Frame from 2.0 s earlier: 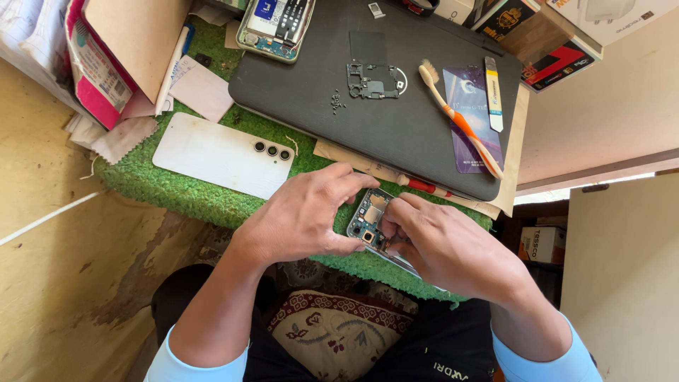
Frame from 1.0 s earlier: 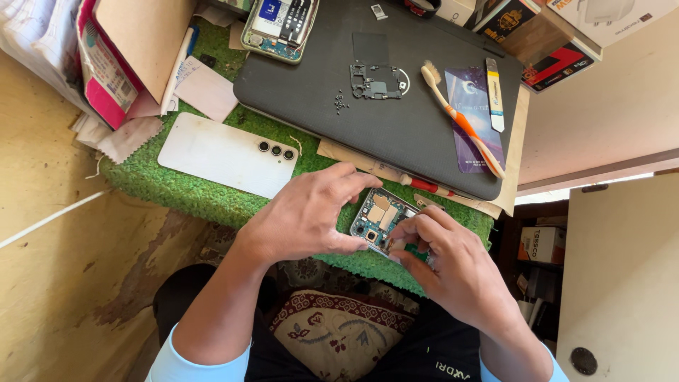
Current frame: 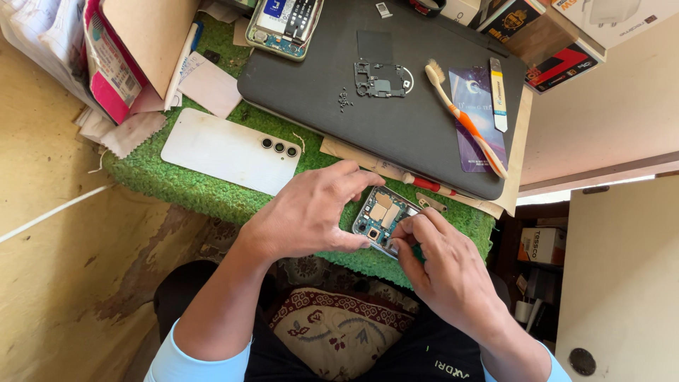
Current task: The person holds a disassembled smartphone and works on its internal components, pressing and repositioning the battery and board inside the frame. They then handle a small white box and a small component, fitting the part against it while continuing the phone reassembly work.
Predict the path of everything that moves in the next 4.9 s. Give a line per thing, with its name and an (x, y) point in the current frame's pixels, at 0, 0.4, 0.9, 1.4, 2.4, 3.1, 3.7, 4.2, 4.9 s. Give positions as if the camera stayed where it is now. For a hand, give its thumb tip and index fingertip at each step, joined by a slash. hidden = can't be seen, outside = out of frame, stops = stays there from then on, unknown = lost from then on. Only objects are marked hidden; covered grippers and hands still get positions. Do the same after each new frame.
opened smartphone frame with exposed circuit board: (406, 231) (409, 232) (411, 234) (410, 237) (425, 270) (442, 275) (442, 272) stops
left hand: (366, 242)/(373, 178) (367, 242)/(374, 177) (366, 245)/(374, 180) (367, 250)/(374, 182) (379, 297)/(385, 217) (391, 311)/(402, 226) (394, 310)/(404, 224) (394, 307)/(404, 223) (391, 299)/(401, 218)
right hand: (398, 246)/(404, 238) (389, 265)/(390, 250) (390, 265)/(396, 251) (393, 274)/(387, 257) (409, 317)/(400, 309) (426, 339)/(423, 330) (425, 338)/(425, 327) (427, 334)/(428, 320) (427, 325)/(431, 312)

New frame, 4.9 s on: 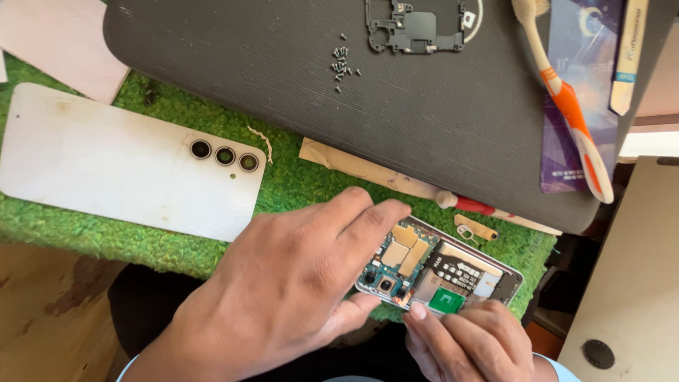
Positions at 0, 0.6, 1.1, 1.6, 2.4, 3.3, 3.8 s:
opened smartphone frame with exposed circuit board: (435, 275) (436, 226) (436, 140) (401, 159) (398, 164) (394, 165) (347, 131)
white phone battery with green label: (450, 289) (454, 242) (435, 173) (391, 181) (386, 184) (384, 187) (343, 164)
thin metal pry blade: (475, 227) (475, 227) hidden hidden hidden hidden (443, 168)
left hand: (369, 304)/(388, 202) (389, 258)/(399, 156) (417, 182)/(441, 158) (383, 150)/(404, 117) (379, 155)/(397, 116) (378, 158)/(397, 124) (303, 112)/(333, 87)
right hand: (412, 310)/(418, 305) (436, 270)/(466, 198) (408, 188)/(487, 144) (398, 185)/(439, 129) (391, 186)/(435, 139) (389, 190)/(432, 150) (454, 186)/(462, 174)

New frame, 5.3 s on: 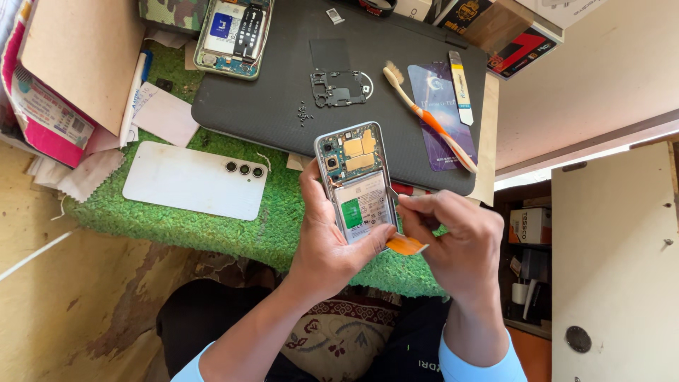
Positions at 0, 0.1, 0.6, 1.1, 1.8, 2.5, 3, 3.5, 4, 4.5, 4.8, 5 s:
opened smartphone frame with exposed circuit board: (358, 193) (357, 193) (359, 195) (360, 200) (365, 209) (358, 205) (362, 224) (353, 239) stops
white phone battery with green label: (363, 208) (363, 207) (363, 210) (364, 214) (370, 222) (402, 197) (419, 201) (405, 237) (405, 258) (403, 271) (404, 283) (406, 291)
thin metal pry blade: (399, 196) (398, 194) (394, 196) (401, 193) (402, 205) hidden hidden (415, 227) (411, 244) hidden hidden hidden
left hand: (388, 227)/(339, 155) (389, 227)/(337, 154) (390, 230)/(339, 153) (389, 223)/(339, 157) (392, 218)/(330, 145) (374, 198)/(347, 148) (354, 225)/(348, 173) (367, 257)/(355, 212) (362, 252)/(367, 246) (373, 268)/(378, 247) (361, 272)/(373, 257) (368, 276)/(373, 256)
right hand: (403, 209)/(410, 199) (404, 202)/(404, 197) (409, 206)/(410, 198) (407, 204)/(411, 195) (410, 195)/(402, 197) (424, 191)/(427, 183) (442, 205)/(457, 198) (421, 245)/(442, 230) (425, 260)/(440, 243) (433, 262)/(436, 246) (433, 271)/(436, 261) (435, 280)/(438, 271)

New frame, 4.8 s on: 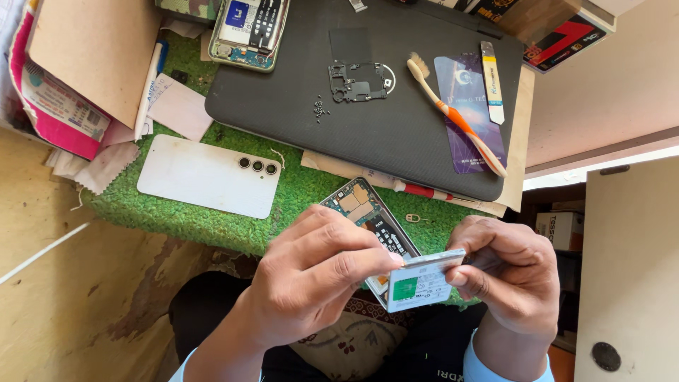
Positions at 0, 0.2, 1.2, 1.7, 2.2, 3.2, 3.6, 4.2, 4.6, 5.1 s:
white phone battery with green label: (423, 282) (425, 291) (425, 304) (425, 307) (424, 309) (434, 309) (433, 310) (445, 313) (452, 318) (453, 320)
left hand: (380, 269)/(394, 256) (387, 274)/(394, 256) (380, 302)/(386, 284) (379, 304)/(385, 293) (379, 288)/(375, 279) (392, 269)/(386, 283) (392, 269)/(388, 277) (395, 264)/(394, 284) (400, 269)/(400, 286) (401, 273)/(404, 292)
right hand: (453, 272)/(457, 261) (455, 281)/(459, 272) (449, 305)/(460, 282) (444, 318)/(458, 287) (451, 297)/(460, 291) (442, 266)/(429, 262) (443, 264)/(427, 264) (443, 266)/(427, 279) (442, 267)/(422, 277) (437, 269)/(406, 268)

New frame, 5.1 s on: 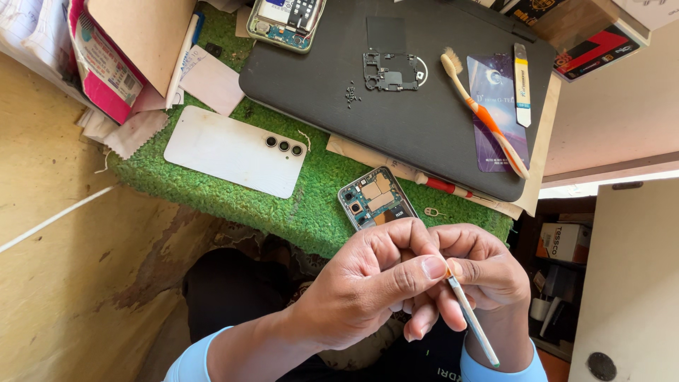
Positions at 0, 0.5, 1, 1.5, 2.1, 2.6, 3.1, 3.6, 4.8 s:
white phone battery with green label: (468, 310) (454, 304) (454, 306) (459, 256) (448, 261) (456, 262) (448, 262) (446, 277) (439, 295)
thin metal pry blade: hidden hidden hidden (476, 246) (469, 252) (451, 248) (439, 248) (441, 262) (438, 278)
left hand: (427, 259)/(426, 278) (427, 259)/(431, 273) (429, 255)/(427, 266) (412, 255)/(406, 242) (396, 244)/(399, 248) (414, 264)/(409, 241) (421, 271)/(414, 252) (417, 289)/(409, 267) (408, 325)/(404, 292)
right hand: (452, 262)/(420, 260) (461, 264)/(443, 267) (462, 264)/(440, 268) (485, 259)/(505, 256) (473, 270)/(495, 265) (471, 264)/(478, 252) (464, 263)/(466, 249) (461, 282)/(469, 268) (465, 292)/(468, 279)

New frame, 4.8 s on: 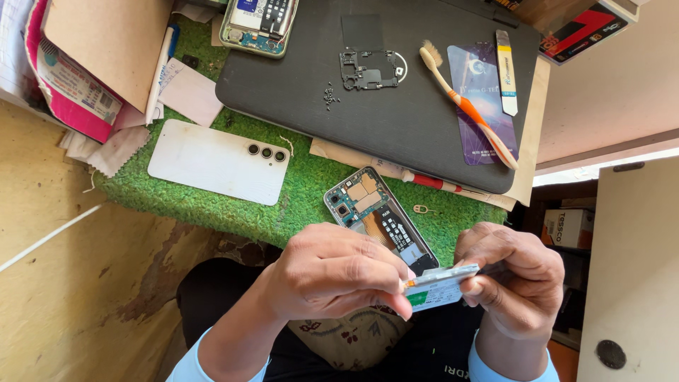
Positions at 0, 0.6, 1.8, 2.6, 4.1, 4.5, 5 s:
white phone battery with green label: (437, 288) (438, 293) (437, 279) (450, 264) (438, 258) (436, 256) (431, 250)
thin metal pry blade: (437, 271) hidden (447, 270) (473, 279) (459, 273) (454, 269) (452, 259)
left hand: (407, 319)/(401, 287) (408, 324)/(394, 296) (410, 310)/(392, 291) (416, 303)/(397, 282) (403, 280)/(388, 264) (400, 272)/(386, 260) (398, 260)/(386, 252)
right hand: (464, 282)/(467, 270) (463, 293)/(465, 273) (457, 284)/(472, 273) (468, 289)/(475, 296) (441, 292)/(459, 293) (436, 290)/(454, 288) (438, 278)/(455, 273)

